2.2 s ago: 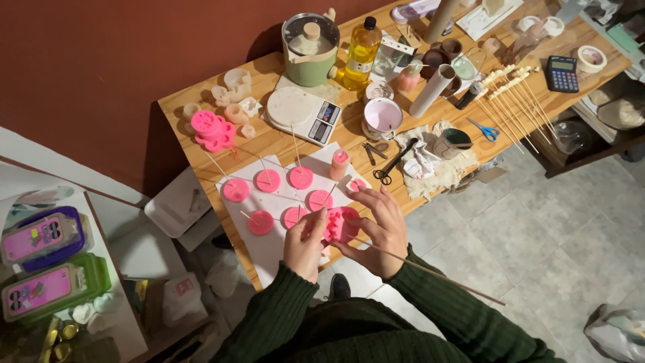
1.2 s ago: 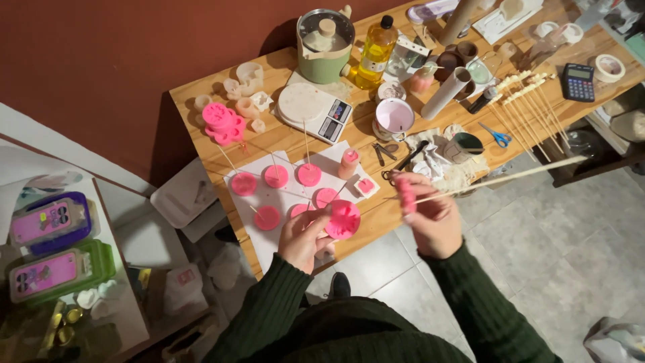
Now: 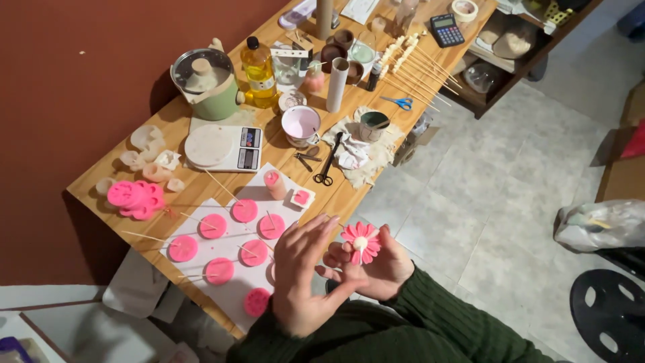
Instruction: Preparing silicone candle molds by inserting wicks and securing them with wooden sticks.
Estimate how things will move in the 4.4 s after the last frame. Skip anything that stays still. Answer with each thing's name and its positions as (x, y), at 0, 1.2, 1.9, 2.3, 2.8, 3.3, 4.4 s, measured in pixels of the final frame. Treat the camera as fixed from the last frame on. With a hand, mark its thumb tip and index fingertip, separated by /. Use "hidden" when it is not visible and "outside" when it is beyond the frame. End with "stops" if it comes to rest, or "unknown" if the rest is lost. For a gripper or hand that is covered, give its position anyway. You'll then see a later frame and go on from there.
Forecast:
pink daisy candle on a stick: (361, 243) (436, 238) (422, 243) (387, 248) (380, 249) (377, 248) (448, 210)
small pink wax petal fragment: hidden (312, 239) (325, 237) (373, 242) (368, 244) (366, 239) hidden
left hand: (368, 277)/(331, 224) (315, 243)/(310, 241) (330, 240)/(323, 234) (376, 247)/(370, 238) (372, 252)/(367, 241) (370, 246)/(364, 235) (440, 227)/(433, 204)
right hand: (386, 226)/(351, 238) (445, 240)/(444, 240) (432, 244)/(429, 242) (396, 254)/(392, 245) (389, 254)/(387, 247) (385, 255)/(385, 247) (461, 221)/(458, 201)

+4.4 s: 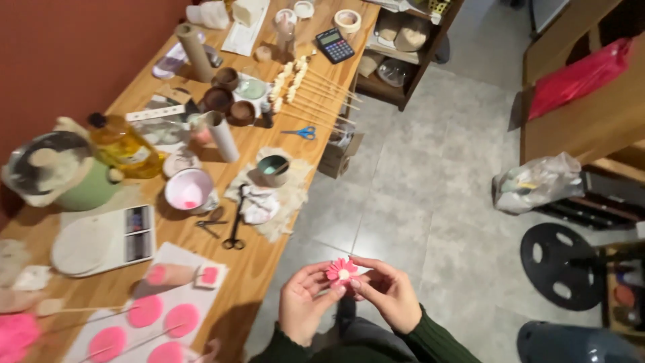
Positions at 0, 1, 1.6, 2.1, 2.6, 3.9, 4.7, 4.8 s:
pink daisy candle on a stick: (343, 272) (309, 54) (304, 8) outside outside (249, 90) (264, 271) (253, 275)
white daisy candle on a stick: (304, 61) (298, 39) (309, 13) outside outside (281, 56) stops
left hand: (340, 294)/(329, 266) (312, 74)/(299, 67) (309, 28)/(296, 27) outside outside (265, 106)/(241, 110) (273, 286)/(261, 281) (262, 296)/(245, 291)
right hand: (355, 287)/(350, 261) (325, 69)/(324, 70) (325, 33)/(327, 32) outside outside (306, 38)/(305, 34) (285, 266)/(281, 264) (277, 270)/(274, 268)

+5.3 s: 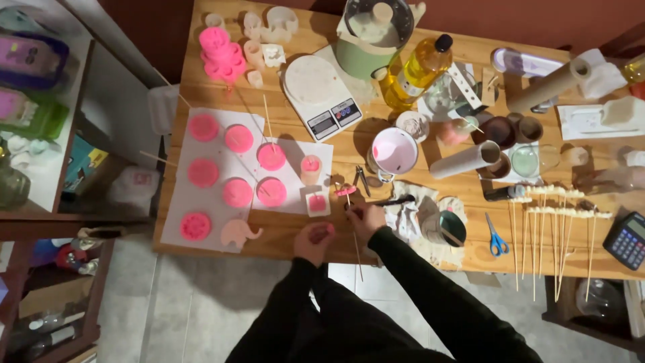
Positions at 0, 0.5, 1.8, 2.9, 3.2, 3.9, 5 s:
round pink silicone mold with wax and stick: (203, 172) (203, 172) (226, 170) (149, 253) (141, 266) (124, 273) (136, 269)
small pink wax petal fragment: (330, 229) hidden (340, 221) stops
left hand: (339, 234)/(330, 224) (345, 235)/(336, 225) (229, 186)/(220, 149) (120, 257)/(119, 253) (106, 269)/(105, 266) (83, 279)/(97, 269) (113, 240)/(118, 253)
right hand: (349, 214)/(351, 212) (347, 214)/(352, 210) (229, 276)/(234, 292) (157, 256)/(161, 244) (151, 266)/(153, 256) (133, 275)/(136, 268) (148, 267)/(156, 262)

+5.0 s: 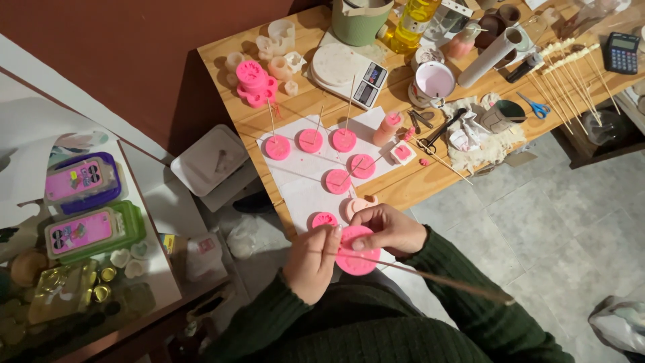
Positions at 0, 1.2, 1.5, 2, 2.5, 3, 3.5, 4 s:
round pink silicone mold with wax and stick: (357, 250) (364, 255) (346, 207) (355, 229) (385, 233) (440, 194) (460, 167) (467, 155)
left hand: (338, 232)/(339, 244) (360, 226)/(347, 258) (328, 202)/(331, 229) (348, 226)/(339, 240) (369, 225)/(372, 225) (434, 185)/(427, 186) (455, 155)/(455, 159) (452, 148)/(453, 161)
right hand: (359, 247)/(359, 241) (363, 247)/(352, 235) (372, 230)/(355, 220) (352, 240)/(347, 225) (381, 239)/(375, 233) (432, 202)/(428, 197) (457, 177)/(449, 169) (464, 164)/(457, 157)

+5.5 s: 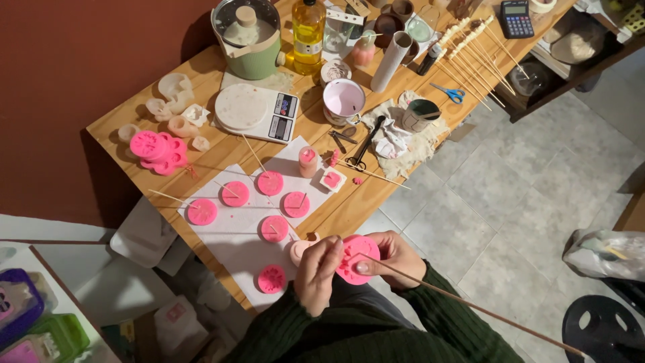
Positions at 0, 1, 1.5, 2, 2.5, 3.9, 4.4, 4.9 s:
round pink silicone mold with wax and stick: (357, 259) (363, 251) (364, 257) (367, 273) (368, 266) (363, 249) (358, 245) (354, 248)
left hand: (340, 245)/(343, 261) (346, 238)/(351, 249) (350, 245)/(351, 256) (345, 254)/(353, 249) (367, 242)/(353, 266) (347, 225)/(348, 248) (344, 226)/(344, 241) (333, 227)/(344, 236)
right hand: (359, 269)/(349, 255) (371, 258)/(361, 239) (373, 265)/(362, 245) (382, 282)/(376, 254) (377, 275)/(367, 244) (370, 245)/(365, 241) (371, 236)/(365, 234) (372, 230)/(362, 235)

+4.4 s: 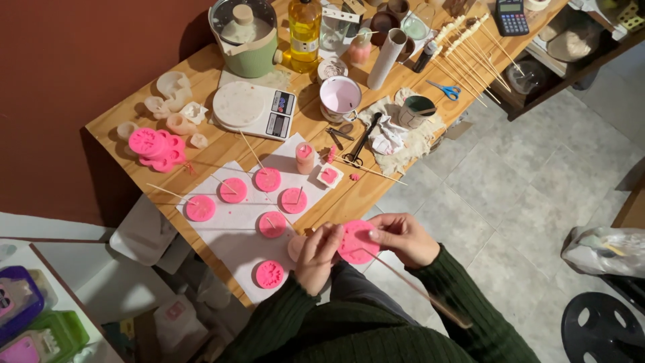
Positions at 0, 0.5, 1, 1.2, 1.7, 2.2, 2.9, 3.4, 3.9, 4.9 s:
round pink silicone mold with wax and stick: (358, 242) (353, 244) (337, 241) (345, 231) (351, 239) (351, 250) (345, 230) (350, 225) stops
left hand: (342, 223)/(344, 238) (333, 224)/(343, 233) (319, 222)/(330, 234) (324, 214)/(332, 231) (344, 223)/(342, 230) (332, 227)/(342, 230) (326, 221)/(327, 223) (327, 228)/(328, 222) (342, 220)/(333, 214) (332, 217)/(327, 213)
right hand: (370, 232)/(364, 231) (371, 226)/(361, 232) (378, 221)/(370, 236) (364, 242)/(359, 236) (366, 234)/(360, 231) (370, 234)/(356, 241) (363, 234)/(356, 228) (373, 224)/(363, 222) (363, 234)/(361, 221) (368, 227)/(364, 210)

